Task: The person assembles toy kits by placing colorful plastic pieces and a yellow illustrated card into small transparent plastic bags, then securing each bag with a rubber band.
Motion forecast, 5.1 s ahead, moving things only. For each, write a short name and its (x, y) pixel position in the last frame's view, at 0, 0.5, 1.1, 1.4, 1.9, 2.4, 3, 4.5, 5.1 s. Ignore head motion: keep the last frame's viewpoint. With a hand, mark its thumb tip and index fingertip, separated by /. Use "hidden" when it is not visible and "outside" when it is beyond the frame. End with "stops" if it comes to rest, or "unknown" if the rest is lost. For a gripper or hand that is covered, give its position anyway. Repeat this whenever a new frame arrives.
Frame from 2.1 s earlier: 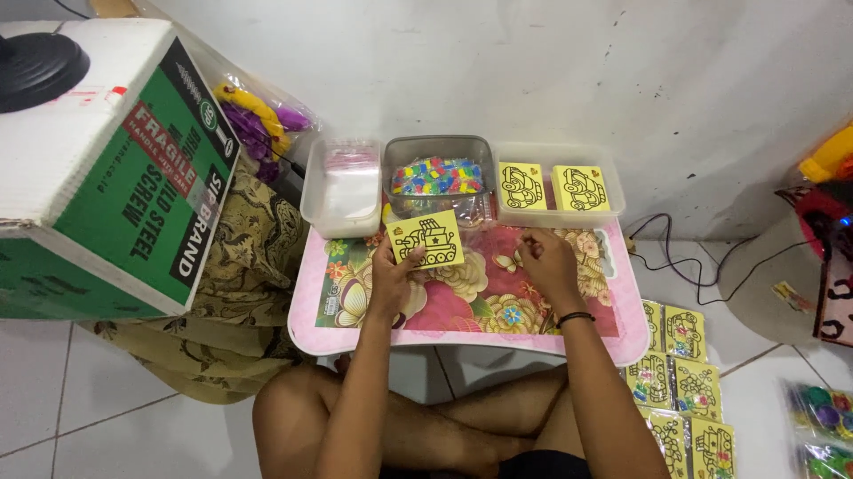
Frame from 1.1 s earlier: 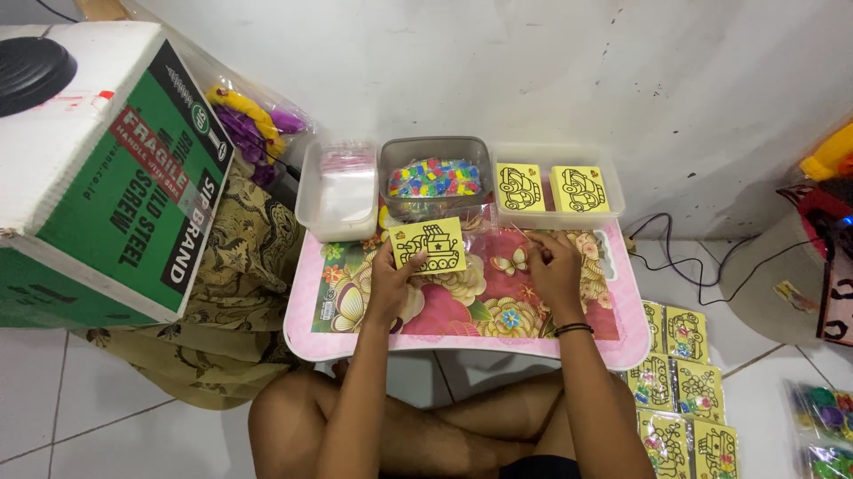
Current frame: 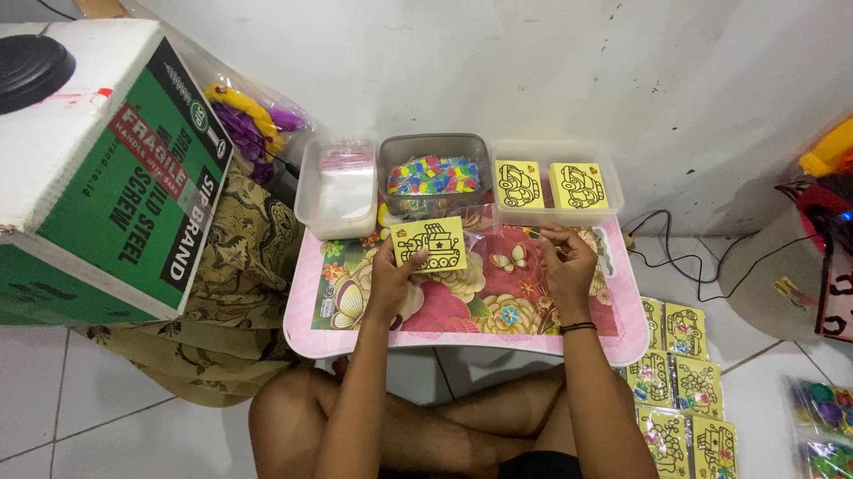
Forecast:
right hand: (542, 238)/(541, 232) (534, 238)/(545, 230) (519, 256)/(518, 234) (522, 250)/(527, 231) (521, 251)/(528, 233) (524, 253)/(524, 231) (523, 251)/(525, 229) (521, 248)/(523, 244) (530, 244)/(540, 229)

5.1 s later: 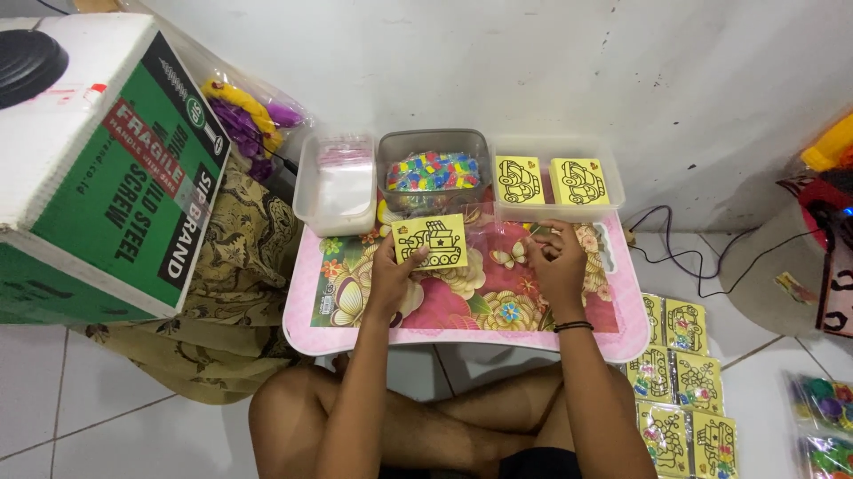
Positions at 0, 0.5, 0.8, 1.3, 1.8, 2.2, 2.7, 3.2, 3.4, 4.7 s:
right hand: (530, 241)/(540, 226) (523, 229)/(525, 225) (488, 228)/(490, 224) (462, 245)/(466, 238) (459, 253)/(462, 247) (462, 249)/(466, 244) (470, 240)/(469, 238) (477, 234)/(491, 243) (482, 233)/(488, 248) (462, 259)/(454, 249)

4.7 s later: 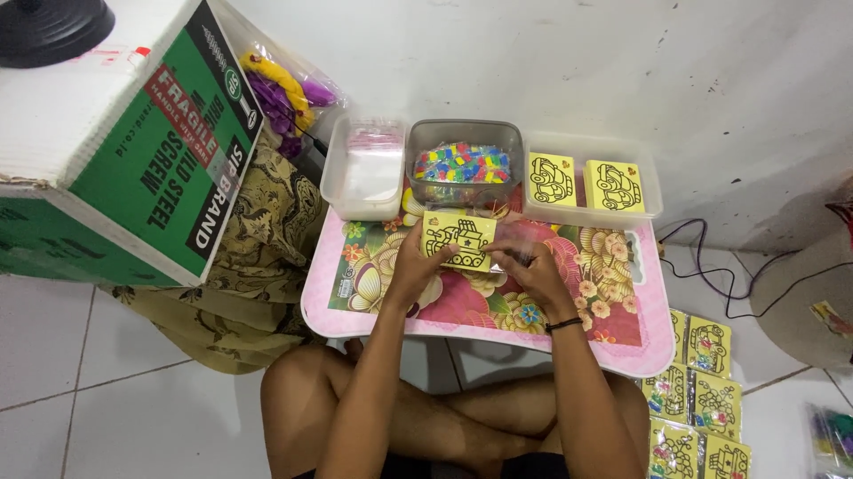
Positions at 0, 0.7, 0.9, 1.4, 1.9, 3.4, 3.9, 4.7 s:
yellow card with tank drawing: (458, 241) (460, 242) (461, 242) (458, 241) (456, 239) (440, 220) (446, 224) (459, 234)
small transparent plastic bag: (481, 245) (482, 246) (483, 246) (483, 243) (479, 239) (462, 210) (468, 215) (485, 231)
packet of colorful plastic pieces: hidden hidden hidden hidden hidden hidden (469, 161) (535, 230)
left hand: (458, 248)/(446, 226) (459, 251)/(446, 226) (459, 251)/(446, 226) (457, 246)/(446, 225) (456, 246)/(445, 222) (436, 228)/(430, 210) (442, 232)/(435, 212) (459, 241)/(445, 220)
right hand: (492, 257)/(485, 246) (495, 260)/(483, 257) (496, 258)/(480, 256) (527, 240)/(521, 250) (553, 230)/(539, 241) (455, 172)/(452, 169) (467, 168)/(461, 162) (546, 231)/(540, 221)

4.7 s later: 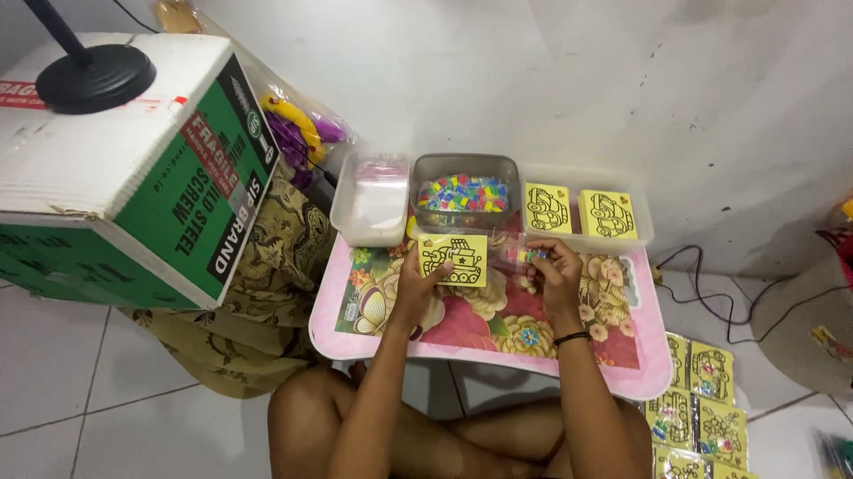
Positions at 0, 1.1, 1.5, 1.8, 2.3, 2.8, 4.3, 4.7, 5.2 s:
yellow card with tank drawing: (452, 259) (464, 267) (469, 271) (471, 277) (480, 284) (470, 276) (473, 288) (466, 277) (461, 255)
small transparent plastic bag: (477, 257) (486, 268) (489, 271) (489, 278) (499, 287) (487, 278) (488, 290) (483, 280) (475, 250)
packet of colorful plastic pieces: (524, 255) (504, 266) (486, 268) (478, 274) (481, 279) (475, 270) (476, 277) (464, 265) (452, 246)
left hand: (452, 266)/(439, 246) (461, 272)/(451, 254) (468, 283)/(459, 262) (470, 287)/(463, 267) (477, 294)/(471, 276) (471, 285)/(466, 269) (465, 284)/(469, 275) (460, 276)/(458, 271) (456, 259)/(455, 258)
right hand: (534, 256)/(529, 247) (507, 268)/(512, 256) (498, 271)/(522, 256) (487, 279)/(495, 272) (493, 277)/(502, 283) (489, 282)/(495, 277) (487, 281)/(500, 287) (518, 266)/(506, 263) (516, 309)/(491, 280)

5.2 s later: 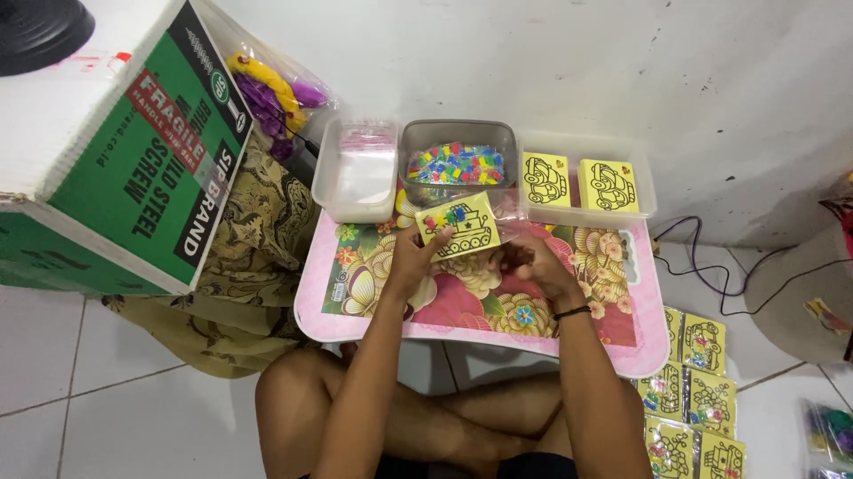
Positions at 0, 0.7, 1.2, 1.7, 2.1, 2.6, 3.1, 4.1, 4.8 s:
yellow card with tank drawing: (458, 228) (482, 250) (476, 242) (471, 251) (472, 251) (473, 258) (475, 257) (483, 272) (479, 269)
small transparent plastic bag: (473, 222) (486, 238) (479, 233) (472, 242) (472, 242) (473, 247) (475, 248) (483, 260) (479, 261)
packet of colorful plastic pieces: (449, 218) (475, 254) (469, 247) (467, 254) (469, 253) (471, 261) (475, 262) (478, 278) (474, 274)
left hand: (453, 232)/(452, 231) (464, 251)/(464, 245) (462, 246)/(456, 243) (467, 257)/(458, 228) (468, 258)/(462, 234) (467, 269)/(468, 255) (472, 270)/(469, 253) (456, 238)/(455, 225) (453, 237)/(457, 229)
right hand: (517, 285)/(490, 254) (507, 242)/(509, 245) (499, 254)/(496, 245) (495, 260)/(491, 251) (488, 260)/(491, 254) (491, 260)/(493, 251) (499, 248)/(505, 219) (504, 249)/(522, 209) (498, 247)/(498, 228)

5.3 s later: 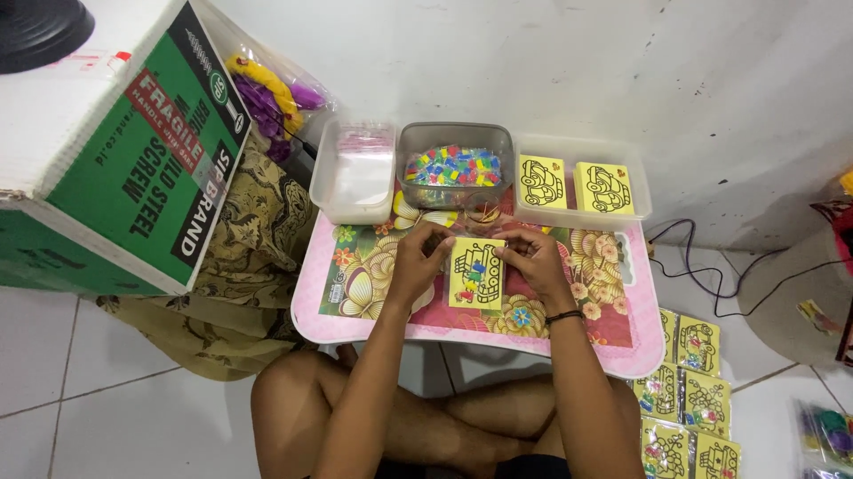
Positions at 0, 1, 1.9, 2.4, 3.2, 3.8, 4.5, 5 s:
left hand: (449, 239)/(453, 237) (451, 236)/(451, 240) (450, 241)/(456, 240) (448, 243)/(452, 247) (438, 234)/(443, 252) (458, 258)/(459, 253) (455, 248)/(457, 234) (453, 254)/(452, 246)
right hand: (492, 250)/(493, 235) (494, 249)/(497, 245) (505, 236)/(500, 242) (499, 244)/(500, 242) (504, 244)/(502, 249) (497, 252)/(509, 259) (485, 252)/(498, 245) (491, 264)/(496, 252)

